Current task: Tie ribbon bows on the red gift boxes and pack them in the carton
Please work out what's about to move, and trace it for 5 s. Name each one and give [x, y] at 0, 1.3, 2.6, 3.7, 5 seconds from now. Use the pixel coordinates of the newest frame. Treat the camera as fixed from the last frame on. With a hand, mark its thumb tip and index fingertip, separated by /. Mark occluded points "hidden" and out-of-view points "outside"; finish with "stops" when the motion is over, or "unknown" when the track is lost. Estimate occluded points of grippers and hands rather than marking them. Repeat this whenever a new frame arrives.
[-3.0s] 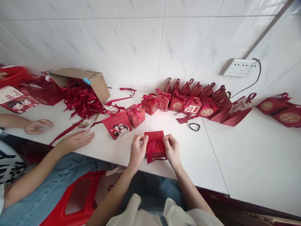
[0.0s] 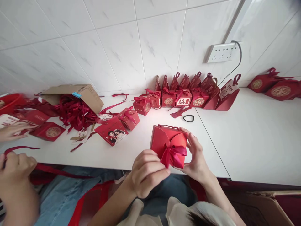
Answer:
red gift box with ribbon bow and cord handles: [169, 148] outside [195, 146] hidden hidden
left hand: [163, 167]/[169, 169] [161, 132]/[162, 133] [189, 212]/[186, 220] [157, 131]/[152, 137] unknown
right hand: [171, 159]/[190, 134] outside [211, 152]/[194, 144] unknown

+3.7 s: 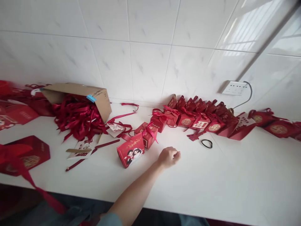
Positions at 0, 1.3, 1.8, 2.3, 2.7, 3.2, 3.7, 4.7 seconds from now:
red gift box with gold characters and satin ribbon: [148, 135] [148, 135] [149, 136] [163, 151] [183, 171] [171, 186] [171, 183] [195, 196]

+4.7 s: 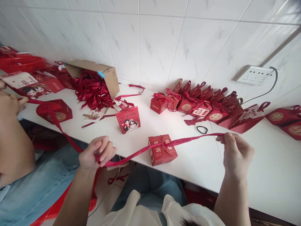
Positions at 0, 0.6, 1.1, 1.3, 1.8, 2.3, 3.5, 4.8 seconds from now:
left hand: [101, 141]/[100, 153] [162, 146]/[161, 145] [157, 143]/[159, 145] [157, 143]/[159, 145] [158, 143]/[159, 144] [160, 143]/[160, 143] [157, 142]/[158, 139] [154, 135]/[157, 132]

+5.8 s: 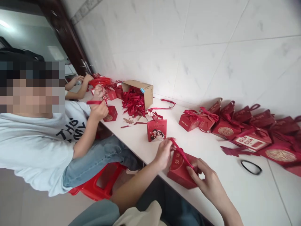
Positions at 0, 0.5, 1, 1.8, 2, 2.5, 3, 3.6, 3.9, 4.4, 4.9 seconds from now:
red gift box with gold characters and satin ribbon: [183, 169] [184, 164] [186, 164] [182, 163] [182, 163] [185, 165] [186, 167] [185, 167] [186, 166] [185, 166] [182, 167]
left hand: [174, 140]/[175, 142] [160, 129]/[161, 132] [155, 126]/[157, 133] [155, 135]/[152, 129] [155, 130]/[152, 125] [166, 120]/[170, 115] [177, 122]/[177, 127] [176, 121]/[180, 122] [172, 118]/[179, 121] [167, 124]/[167, 118] [191, 129]/[189, 128]
right hand: [188, 166]/[191, 172] [195, 171]/[200, 176] [208, 172]/[209, 179] [205, 172]/[206, 178] [231, 172]/[226, 174] [225, 145]/[223, 147] [208, 135]/[204, 138] [207, 131]/[205, 133] [217, 137]/[215, 138] [237, 147]/[234, 149] [213, 140]/[210, 140]

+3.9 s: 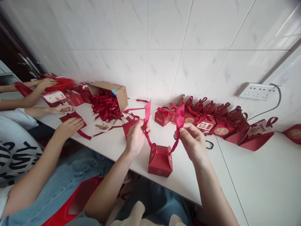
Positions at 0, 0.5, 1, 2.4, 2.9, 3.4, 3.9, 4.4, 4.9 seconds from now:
left hand: [144, 119]/[151, 121] [140, 126]/[140, 120] [161, 126]/[160, 126] [167, 134]/[165, 136] [168, 125]/[164, 128] [167, 127]/[164, 129] [164, 137]/[169, 139] [163, 139]/[165, 139] [138, 140]/[135, 142]
right hand: [180, 129]/[179, 130] [194, 134]/[192, 136] [178, 132]/[176, 133] [172, 138]/[170, 137] [175, 128]/[175, 130] [165, 139]/[168, 137] [166, 139]/[162, 129] [173, 128]/[170, 126] [193, 140]/[194, 138]

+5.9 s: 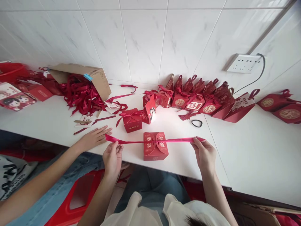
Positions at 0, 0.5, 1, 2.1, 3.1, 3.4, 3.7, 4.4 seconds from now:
left hand: [118, 141]/[116, 144] [120, 146]/[115, 144] [142, 141]/[140, 154] [143, 143]/[137, 150] [145, 153]/[143, 145] [141, 149]/[140, 148] [141, 144]/[139, 148] [142, 148]/[138, 153]
right hand: [194, 138]/[194, 139] [188, 143]/[190, 142] [162, 139]/[168, 147] [166, 140]/[170, 147] [165, 139]/[170, 145] [166, 139]/[170, 145] [166, 139]/[170, 145] [165, 143]/[168, 145]

